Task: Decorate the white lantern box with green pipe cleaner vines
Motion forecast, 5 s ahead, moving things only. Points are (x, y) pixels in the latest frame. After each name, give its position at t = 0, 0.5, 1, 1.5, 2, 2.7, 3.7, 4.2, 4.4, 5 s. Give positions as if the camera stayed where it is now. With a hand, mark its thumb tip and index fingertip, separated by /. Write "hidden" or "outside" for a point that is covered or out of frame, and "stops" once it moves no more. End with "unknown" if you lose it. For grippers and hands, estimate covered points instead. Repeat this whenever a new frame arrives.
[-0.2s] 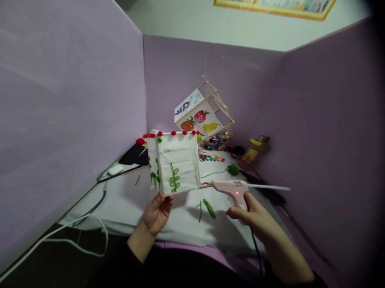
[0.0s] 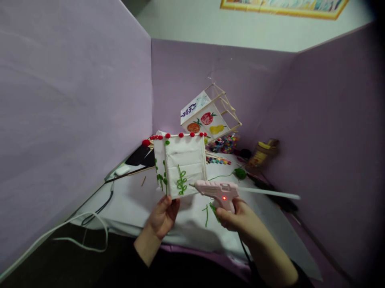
pink hot glue gun: (220, 193) (206, 189) (206, 188) (205, 188) (205, 187) (206, 187) (203, 194) (219, 193) (255, 184) (256, 210)
right hand: (213, 208)/(212, 197) (196, 200)/(197, 199) (195, 198)/(197, 202) (195, 198)/(197, 203) (195, 198)/(198, 203) (196, 198)/(199, 203) (197, 203)/(191, 186) (207, 201)/(207, 198) (254, 185)/(243, 194) (255, 209)/(260, 215)

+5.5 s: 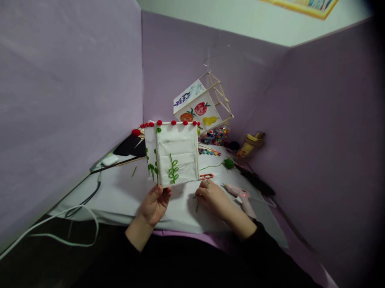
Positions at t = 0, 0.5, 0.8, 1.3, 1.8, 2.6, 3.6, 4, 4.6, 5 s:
red thread snips: (206, 177) (206, 177) (206, 177) (206, 177) (206, 177) (206, 177) (218, 170) (205, 207) (213, 185) (225, 180)
short green strand: (197, 204) (197, 201) (197, 201) (194, 206) (200, 199) (190, 206) (183, 184) (188, 186) (187, 187) (192, 190)
left hand: (164, 186)/(160, 186) (164, 186)/(160, 187) (164, 185)/(160, 186) (165, 185)/(161, 186) (166, 192)/(164, 182) (190, 202)/(187, 202) (179, 183)/(176, 182) (184, 186)/(182, 186) (186, 187)/(183, 187) (190, 190)/(188, 190)
right hand: (200, 195)/(196, 199) (210, 185)/(208, 189) (218, 194)/(213, 195) (197, 201)/(193, 205) (204, 197)/(201, 200) (194, 193)/(198, 190) (215, 180)/(213, 179) (200, 199)/(194, 216) (207, 184)/(202, 186) (196, 193)/(195, 190)

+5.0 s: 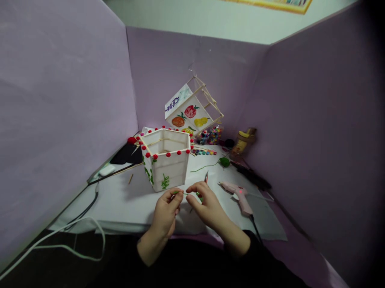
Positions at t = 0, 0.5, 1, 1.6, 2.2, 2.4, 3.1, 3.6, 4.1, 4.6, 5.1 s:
short green strand: (185, 193) (187, 193) (187, 197) (185, 201) (171, 165) (172, 155) (168, 163) (193, 165) (189, 166) (186, 168) (188, 165)
left hand: (183, 193)/(182, 192) (180, 200)/(180, 195) (170, 202)/(177, 196) (180, 203)/(184, 206) (175, 210)/(176, 207) (172, 206)/(172, 199) (170, 194)/(171, 195) (173, 195)/(172, 192) stops
right hand: (190, 194)/(189, 192) (194, 192)/(194, 197) (196, 196)/(195, 200) (186, 201)/(182, 194) (173, 159)/(173, 164) (175, 149)/(175, 154) (176, 157)/(175, 164) (193, 169)/(194, 172) (195, 168)/(195, 169) (196, 166)/(194, 167) (193, 168)/(192, 172)

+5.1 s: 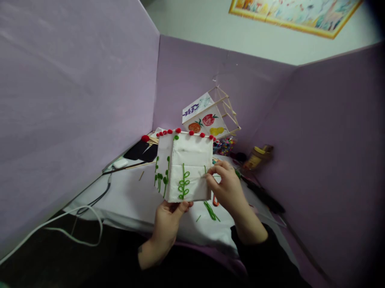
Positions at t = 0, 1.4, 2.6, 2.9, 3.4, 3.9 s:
short green strand: (205, 170) (189, 176) (185, 173) stops
left hand: (188, 201)/(186, 197) (195, 202)/(195, 199) (190, 204)/(191, 201) (190, 204)/(191, 203) (191, 204)/(191, 203) (192, 203)/(192, 198)
right hand: (209, 175)/(208, 178) (190, 177)/(191, 178) (199, 172)/(189, 173) (191, 164)/(183, 170) (183, 166)/(181, 168) (200, 186)/(193, 186)

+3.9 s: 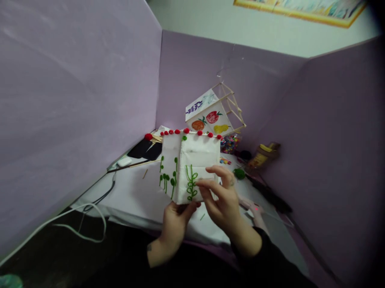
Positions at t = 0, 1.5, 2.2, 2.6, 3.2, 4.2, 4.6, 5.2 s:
short green strand: (187, 173) (189, 174) (190, 174) (189, 174) (190, 181) stops
right hand: (204, 185)/(198, 184) (203, 188)/(195, 186) (191, 164)/(185, 168) (193, 166)/(189, 169) (197, 180)/(195, 181) (199, 184)/(192, 182) (204, 179)/(200, 179) (205, 195)/(197, 191)

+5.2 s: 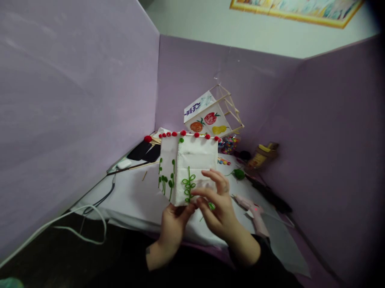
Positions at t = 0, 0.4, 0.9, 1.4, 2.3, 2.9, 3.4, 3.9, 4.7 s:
right hand: (203, 196)/(195, 192) (196, 193)/(185, 186) (202, 188)/(197, 177) (216, 187)/(220, 191) (197, 191)/(192, 188) (196, 190)/(191, 185) (198, 189)/(193, 185) (199, 190)/(193, 187) (237, 181)/(236, 185)

